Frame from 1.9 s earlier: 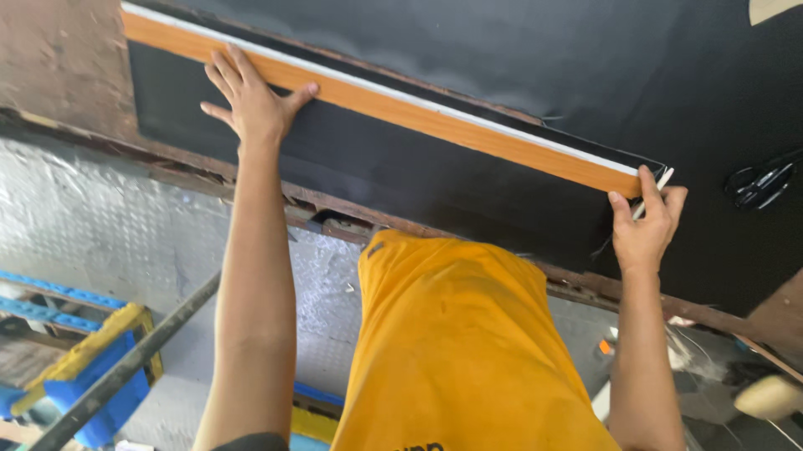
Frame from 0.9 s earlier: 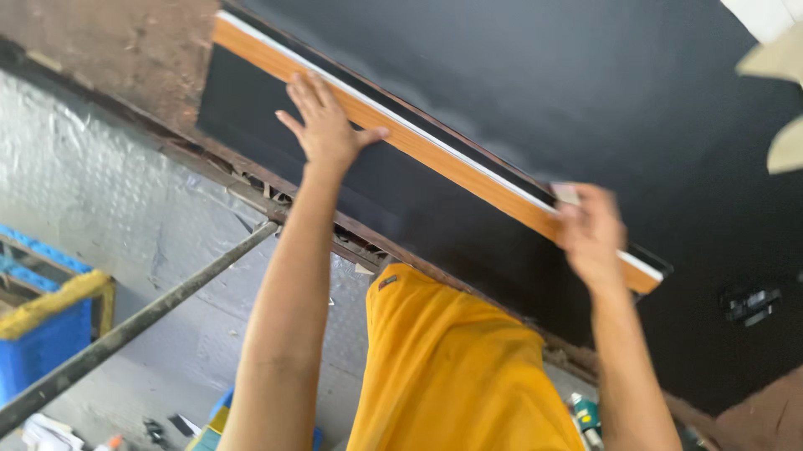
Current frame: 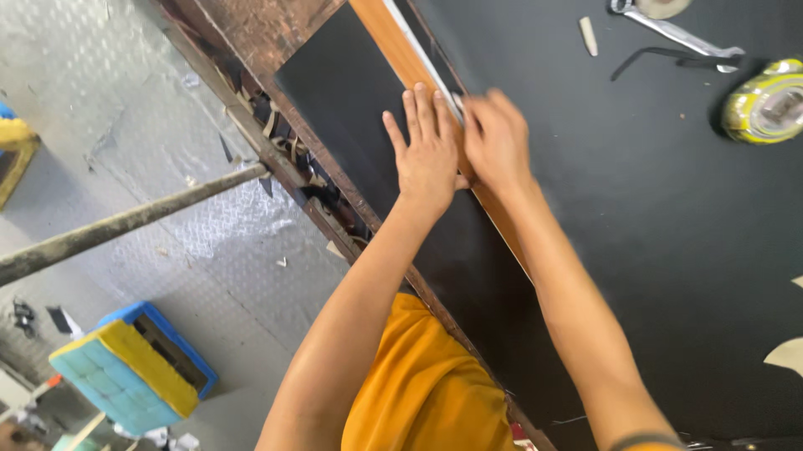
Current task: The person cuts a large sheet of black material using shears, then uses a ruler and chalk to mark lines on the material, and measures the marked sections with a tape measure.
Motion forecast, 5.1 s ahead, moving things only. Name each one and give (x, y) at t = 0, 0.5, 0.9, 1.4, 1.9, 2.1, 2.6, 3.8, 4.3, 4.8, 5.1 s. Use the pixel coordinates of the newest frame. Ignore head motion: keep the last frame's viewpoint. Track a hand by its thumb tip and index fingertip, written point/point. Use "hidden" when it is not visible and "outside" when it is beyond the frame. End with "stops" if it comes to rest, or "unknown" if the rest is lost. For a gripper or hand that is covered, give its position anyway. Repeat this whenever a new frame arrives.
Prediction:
long wooden ruler with white edge: (474, 182) (473, 182) (485, 185) (504, 191) (502, 191) (493, 182) (503, 188) (511, 203) (513, 190) (502, 217) (501, 226)
white chalk pencil: (459, 103) (415, 51) (580, 274) (581, 262) (543, 217) (591, 308) (652, 407) (641, 394) (670, 419) (592, 292) (581, 265)
left hand: (471, 186)/(432, 91) (472, 200)/(432, 111) (467, 169)/(424, 73) (525, 221)/(473, 141) (519, 222)/(476, 141) (518, 227)/(472, 142) (521, 228)/(483, 139) (568, 319)/(562, 288) (555, 314)/(548, 280) (558, 319)/(516, 242) (568, 319)/(515, 245)
right hand: (470, 110)/(465, 100) (431, 57)/(425, 52) (590, 287)/(581, 275) (582, 263)/(577, 246) (555, 225)/(549, 221) (606, 320)/(600, 311) (659, 421)/(655, 411) (596, 379)/(635, 382) (669, 413)/(657, 400) (586, 287)/(579, 284) (573, 261)/(567, 262)

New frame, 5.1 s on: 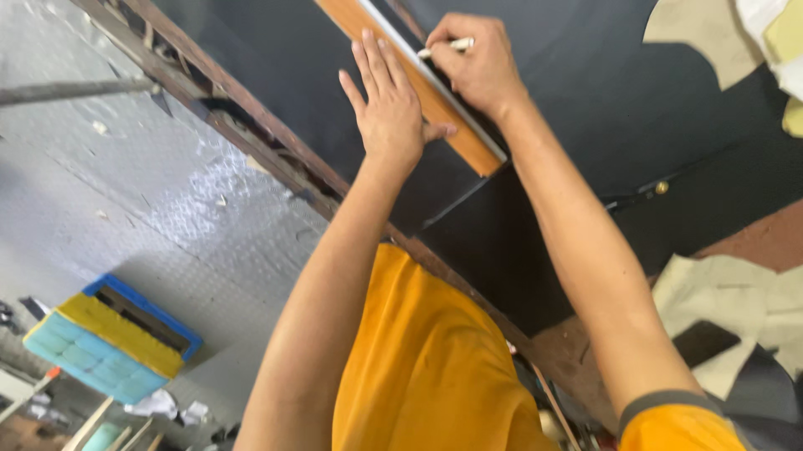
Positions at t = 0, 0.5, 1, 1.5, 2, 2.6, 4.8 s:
long wooden ruler with white edge: (351, 19) (385, 36) (356, 5) outside outside outside (255, 6)
white chalk pencil: (447, 48) (538, 151) (604, 204) (494, 147) (454, 173) (447, 212) (258, 21)
left hand: (453, 139)/(376, 47) (452, 130)/(377, 33) (452, 127)/(374, 35) (391, 171)/(363, 135) (310, 176)/(281, 158) (264, 32)/outside outside
right hand: (435, 43)/(432, 49) (531, 152)/(525, 147) (575, 202)/(562, 177) (480, 152)/(513, 129) (438, 179)/(456, 131) (429, 211)/(447, 171) (270, 47)/(265, 16)

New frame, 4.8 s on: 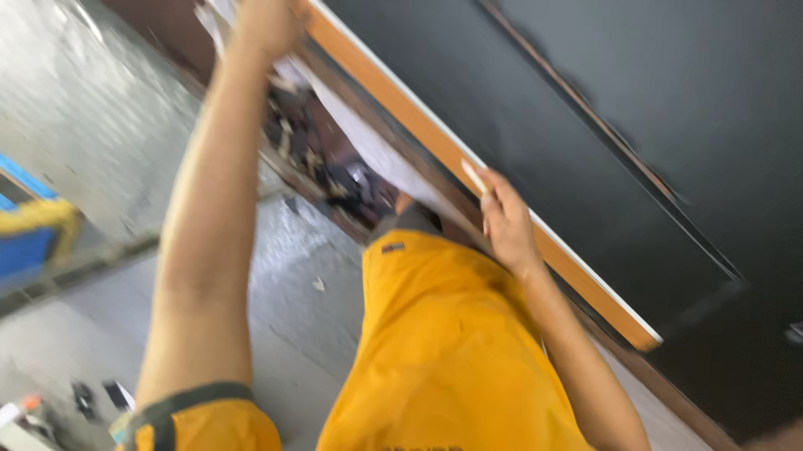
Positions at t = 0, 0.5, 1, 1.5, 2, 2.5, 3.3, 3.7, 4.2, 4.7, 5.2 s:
long wooden ruler with white edge: (462, 163) (454, 184) (475, 210) (488, 213) (504, 227) (477, 216) (455, 211) (459, 213) (469, 227) (473, 227) (471, 216)
white chalk pencil: (474, 177) (439, 137) (609, 334) (618, 345) (624, 337) (373, 187) (350, 125) (463, 251) (437, 218) (539, 334) (547, 339)
left hand: (300, 11)/outside (321, 36)/outside (333, 57)/outside (329, 43)/(314, 3) (428, 143)/(416, 117) (416, 151)/(411, 110) (407, 139)/(413, 119) (414, 154)/(415, 121) (441, 203)/(439, 173) (439, 193)/(437, 166) (516, 282)/(517, 256)
right hand: (485, 195)/(478, 172) (421, 163)/(426, 139) (557, 322)/(599, 320) (572, 329)/(611, 330) (572, 329)/(608, 328) (383, 215)/(384, 191) (347, 146)/(353, 136) (464, 278)/(471, 258) (436, 242)/(443, 223) (530, 348)/(540, 334) (553, 354)/(557, 341)

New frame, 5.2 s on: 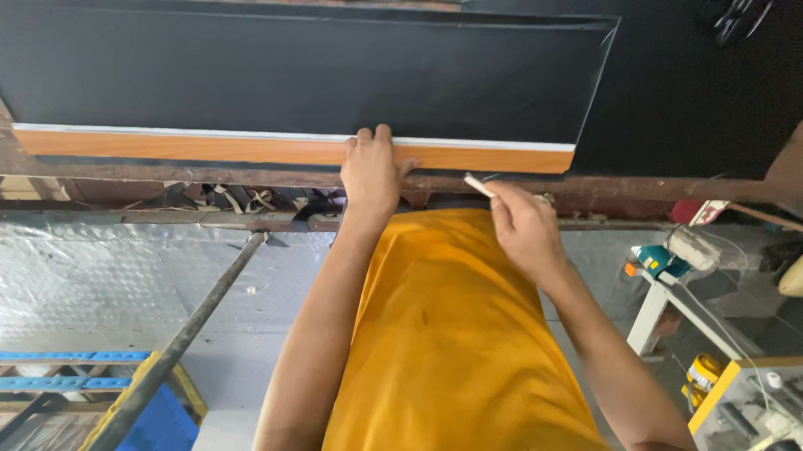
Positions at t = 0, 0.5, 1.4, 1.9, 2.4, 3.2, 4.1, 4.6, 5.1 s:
long wooden ruler with white edge: (301, 149) (306, 137) (336, 148) (339, 149) (328, 130) (417, 158) (311, 98) (290, 67) (236, 51)
white chalk pencil: (479, 187) (405, 169) (619, 138) (545, 141) (521, 189) (476, 184) (502, 244) (477, 211) (480, 174)
left hand: (416, 163)/(386, 141) (413, 154)/(384, 135) (412, 157)/(387, 149) (413, 151)/(398, 145) (477, 139)/(513, 149) (435, 158)/(486, 172) (328, 120)/(334, 95) (303, 88)/(303, 20) (282, 105)/(285, 35)
right hand: (497, 195)/(492, 180) (417, 188)/(403, 167) (621, 174)/(609, 147) (558, 166)/(546, 141) (521, 192)/(517, 177) (472, 201)/(478, 188) (497, 256)/(501, 247) (475, 222)/(482, 207) (478, 189)/(485, 171)

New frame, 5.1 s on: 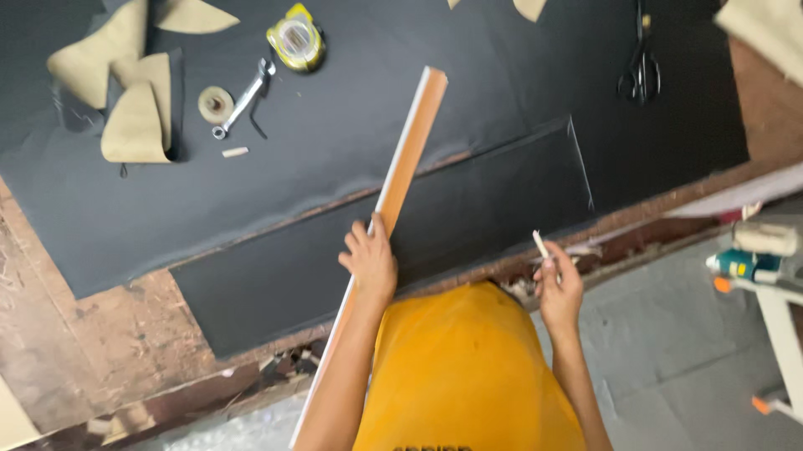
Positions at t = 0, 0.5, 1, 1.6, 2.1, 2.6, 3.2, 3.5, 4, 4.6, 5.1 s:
long wooden ruler with white edge: (374, 241) (354, 247) (360, 222) (338, 194) stops
white chalk pencil: (542, 248) (514, 228) (501, 221) (505, 239) (519, 257) (492, 259) (566, 226) (605, 199) (606, 184) stops
yellow tape measure: (296, 41) (296, 41) (296, 41) (282, 42) (347, 144) (444, 278) (432, 267) (417, 257) (423, 259) (421, 247) (433, 236)
left hand: (384, 257)/(376, 215) (357, 268)/(349, 216) (347, 247)/(350, 239) (304, 87)/(281, 39) (332, 138)/(342, 114) (437, 296)/(452, 251) (451, 274)/(448, 236) (428, 271)/(435, 248) (437, 267)/(440, 244) (440, 263)/(445, 238) (451, 252)/(458, 227)
right hand: (547, 259)/(545, 244) (518, 240)/(514, 225) (509, 230)/(505, 216) (509, 252)/(505, 233) (515, 273)/(502, 271) (481, 267)/(478, 260) (539, 231)/(545, 225) (574, 193)/(582, 188) (574, 182)/(582, 177) stops

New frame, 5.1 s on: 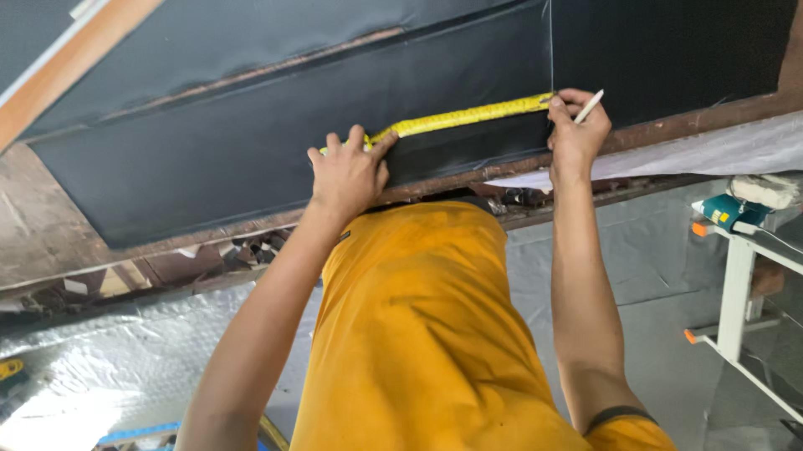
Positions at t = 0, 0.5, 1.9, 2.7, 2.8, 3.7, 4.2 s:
white chalk pencil: (587, 108) (595, 98) (458, 164) (464, 157) (466, 161) (568, 83) (588, 74)
yellow tape measure: (354, 147) (353, 153) (344, 156) (343, 159) (343, 160) (347, 152) (343, 92)
left hand: (379, 170)/(393, 138) (379, 170)/(386, 137) (377, 174)/(384, 141) (377, 176)/(386, 144) (378, 177)/(386, 144) (382, 174)/(388, 141) (370, 119)/(378, 81)
right hand: (553, 99)/(559, 95) (569, 91)/(567, 88) (463, 169)/(453, 157) (456, 150)/(443, 143) (451, 152)/(443, 148) (599, 69)/(568, 61) (565, 59)/(567, 42)

